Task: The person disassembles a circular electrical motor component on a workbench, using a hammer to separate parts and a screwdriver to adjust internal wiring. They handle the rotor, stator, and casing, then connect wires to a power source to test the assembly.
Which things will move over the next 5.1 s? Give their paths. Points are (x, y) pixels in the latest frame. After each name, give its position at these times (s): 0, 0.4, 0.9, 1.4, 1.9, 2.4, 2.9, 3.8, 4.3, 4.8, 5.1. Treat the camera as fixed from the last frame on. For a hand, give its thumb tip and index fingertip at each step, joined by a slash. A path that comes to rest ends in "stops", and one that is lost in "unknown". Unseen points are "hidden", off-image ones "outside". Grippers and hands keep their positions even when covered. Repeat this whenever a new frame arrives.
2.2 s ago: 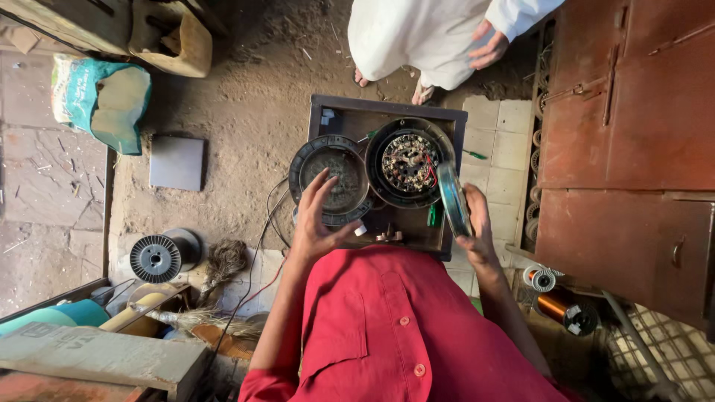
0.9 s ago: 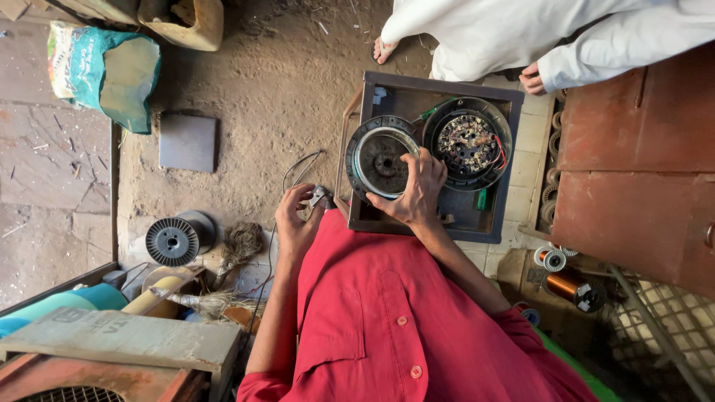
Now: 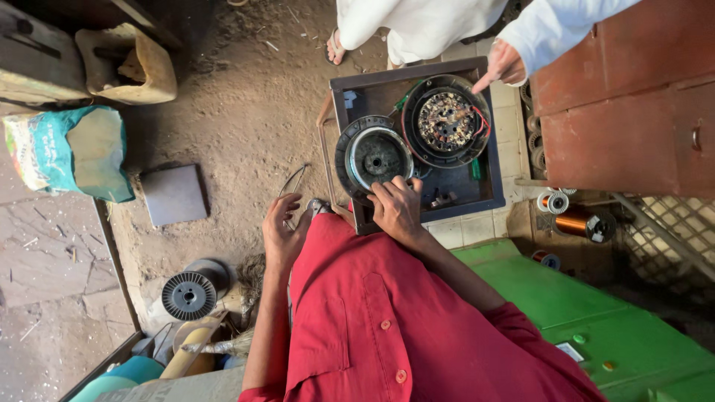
maroon motor casing: (446, 121) (446, 121) (446, 121) (446, 121) (446, 121) (446, 121) (451, 126) (474, 136) (440, 157) (294, 238) (226, 274)
stator with shaft and red wires: (446, 121) (446, 121) (446, 121) (446, 121) (446, 121) (446, 121) (449, 124) (470, 132) (436, 154) (296, 232) (227, 267)
left hand: (309, 212)/(299, 194) (308, 211)/(298, 194) (311, 211)/(301, 195) (338, 178)/(336, 176) (334, 182)/(334, 180) (335, 181)/(331, 170) (337, 177)/(338, 166) (350, 162)/(335, 156) (360, 175)/(340, 161) (258, 244)/(259, 202) (204, 265)/(207, 222)
right hand: (371, 195)/(373, 189) (370, 195)/(371, 189) (367, 193)/(368, 185) (367, 199)/(368, 190) (359, 203)/(364, 191) (442, 150)/(450, 139) (445, 108)/(440, 108) (485, 96)/(493, 112) (454, 115)/(461, 129) (311, 189)/(318, 200) (214, 245)/(217, 249)

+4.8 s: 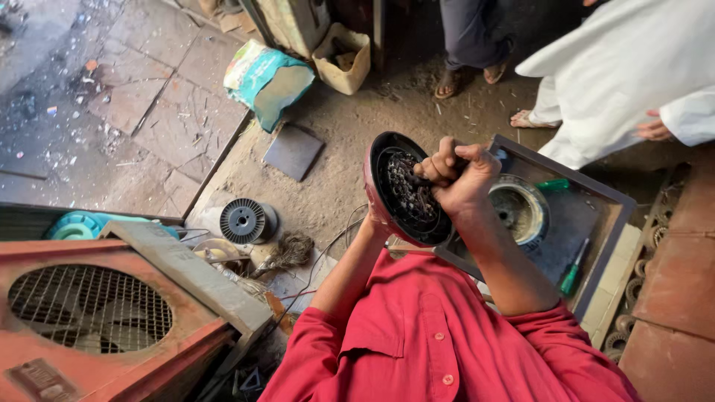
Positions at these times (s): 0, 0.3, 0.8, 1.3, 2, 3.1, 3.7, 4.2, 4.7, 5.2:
maroon motor casing: (407, 190) (345, 177) (312, 180) (314, 190) (315, 134) (328, 126) (339, 121) (310, 158) (317, 162) (395, 181)
stator with shaft and red wires: (410, 188) (347, 174) (317, 179) (320, 191) hidden hidden hidden (312, 153) (319, 159) (397, 179)
left hand: (374, 180)/(393, 158) (329, 167)/(350, 146) (312, 174)/(339, 153) (307, 176)/(333, 155) (297, 143)/(281, 130) (315, 135)/(277, 117) (323, 144)/(281, 113) (300, 139)/(331, 122) (316, 143)/(340, 127) (400, 167)/(429, 163)
right hand: (463, 152)/(455, 167) (377, 137)/(369, 146) (326, 211)/(324, 151) (341, 217)/(317, 175) (336, 149)/(339, 131) (363, 110)/(348, 105) (373, 118)/(360, 110) (306, 195)/(292, 160) (423, 209)/(444, 164) (406, 188)/(413, 177)

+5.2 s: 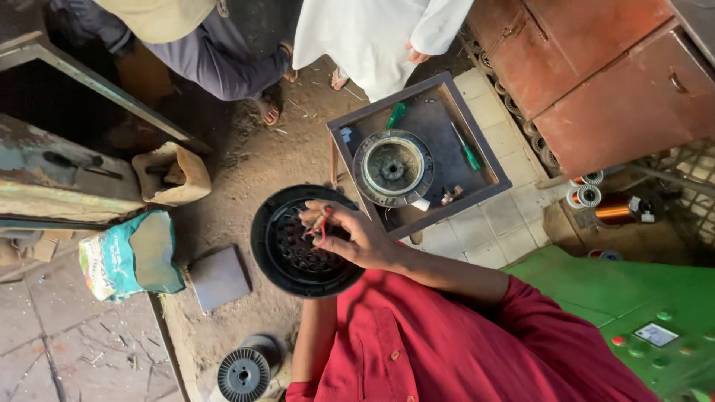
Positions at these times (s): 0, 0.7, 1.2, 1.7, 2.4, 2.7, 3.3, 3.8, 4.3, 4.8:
maroon motor casing: (309, 241) (413, 172) (323, 249) (199, 344) (197, 287) (214, 267) (205, 274) (154, 280) (136, 320) (134, 313)
stator with shaft and red wires: (309, 238) (411, 167) (323, 246) (199, 336) (198, 284) (214, 264) (206, 270) (154, 277) (136, 317) (133, 308)
short-handled steel hammer: hidden hidden hidden hidden hidden hidden (163, 153) (144, 173) (169, 266) (157, 282)
left hand: (301, 226)/(316, 198) (411, 182)/(381, 150) (311, 242)/(294, 231) (189, 335)/(169, 329) (197, 287)/(185, 289) (217, 267)/(207, 269) (209, 273)/(198, 274) (158, 278)/(141, 276) (127, 314)/(108, 310) (134, 304)/(115, 299)
right hand: (322, 242)/(317, 228) (401, 185)/(400, 175) (336, 247)/(314, 222) (274, 284)/(259, 272) (190, 180)/(191, 180) (157, 168)/(156, 155) (161, 159)/(154, 155) (150, 176)/(158, 178) (174, 277)/(176, 270) (174, 287)/(179, 274)

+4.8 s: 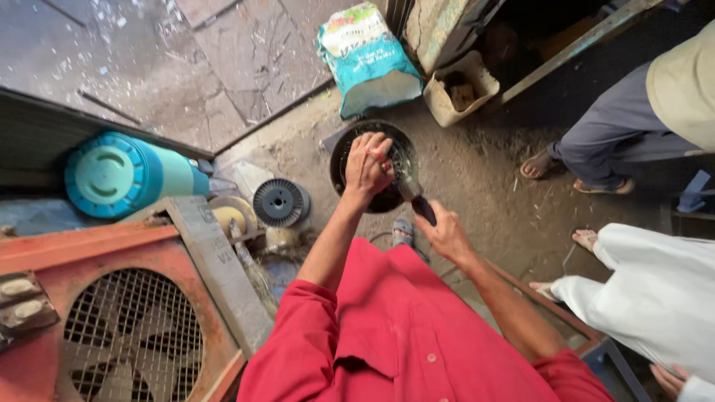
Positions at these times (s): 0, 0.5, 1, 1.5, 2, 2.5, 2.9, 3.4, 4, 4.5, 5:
maroon motor casing: (373, 166) (428, 203) (517, 357) outside outside outside outside outside outside outside outside
stator with shaft and red wires: (378, 165) (433, 204) (521, 362) outside outside outside outside outside outside outside outside
short-handled steel hammer: (416, 198) (475, 269) outside outside outside outside outside outside outside outside outside
left hand: (381, 165)/(385, 147) (442, 198)/(456, 183) (523, 366)/(550, 374) outside outside outside outside outside outside outside outside
right hand: (417, 222)/(424, 213) (458, 282)/(455, 281) outside outside outside outside outside outside outside outside outside

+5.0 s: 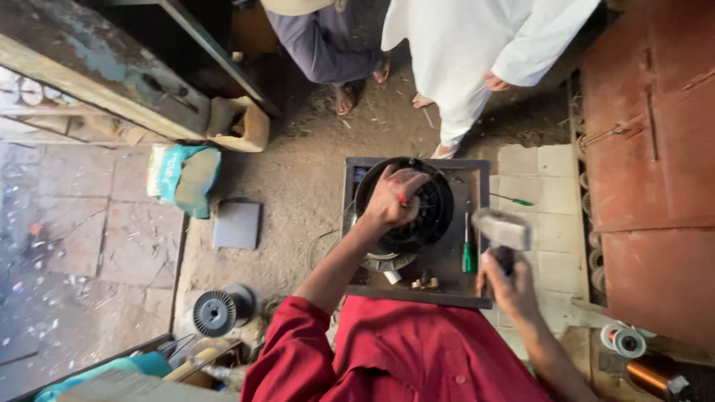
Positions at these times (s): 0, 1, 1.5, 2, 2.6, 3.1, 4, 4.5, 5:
maroon motor casing: (404, 205) (418, 230) (411, 228) (411, 206) (415, 202) (408, 212) (405, 208) (407, 214) (408, 204)
stator with shaft and red wires: (408, 208) (418, 231) (413, 227) (416, 206) (419, 204) (413, 212) (409, 209) (412, 214) (410, 204)
short-handled steel hammer: (502, 242) (480, 225) (480, 231) (485, 238) (511, 251) (461, 269) (477, 230) (508, 232) (492, 238)
left hand: (415, 198)/(427, 173) (417, 220)/(410, 192) (415, 222)/(409, 198) (421, 203)/(425, 176) (423, 197)/(431, 173) (414, 198)/(424, 173) (411, 202)/(419, 179) (414, 211)/(424, 186) (413, 201)/(425, 173)
right hand: (484, 248)/(480, 257) (467, 233)/(468, 226) (467, 240)/(466, 232) (469, 253)/(467, 241) (488, 260)/(485, 260) (456, 278)/(458, 266) (464, 242)/(465, 243) (487, 246)/(483, 241) (472, 241)/(474, 243)

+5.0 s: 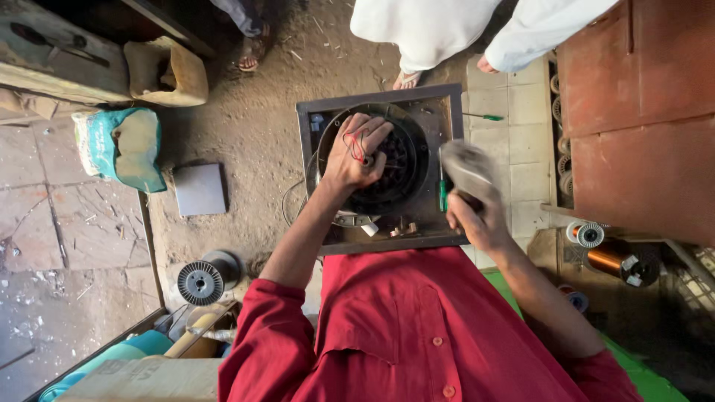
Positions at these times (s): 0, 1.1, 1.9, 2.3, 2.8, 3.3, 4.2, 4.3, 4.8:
maroon motor casing: (373, 154) (391, 102) stops
stator with shaft and red wires: (375, 155) (339, 158) (330, 212) (310, 250) (258, 276) (237, 289) (253, 301) (254, 299) (288, 270)
short-handled steel hammer: (469, 182) (422, 197) (426, 210) (418, 226) stops
left hand: (378, 151)/(387, 117) (344, 130)/(352, 119) (317, 182)/(330, 169) (277, 231)/(306, 196) (226, 256)/(253, 230) (207, 278)/(236, 239) (229, 295)/(250, 251) (230, 295)/(254, 252) (253, 263)/(281, 218)
right hand: (448, 189)/(450, 189) (425, 218)/(443, 206) (423, 218)/(430, 195) (332, 272)/(323, 254) (289, 339)/(283, 278) (269, 342)/(267, 285) (290, 335)/(283, 279) (292, 345)/(278, 299) (349, 299)/(327, 233)

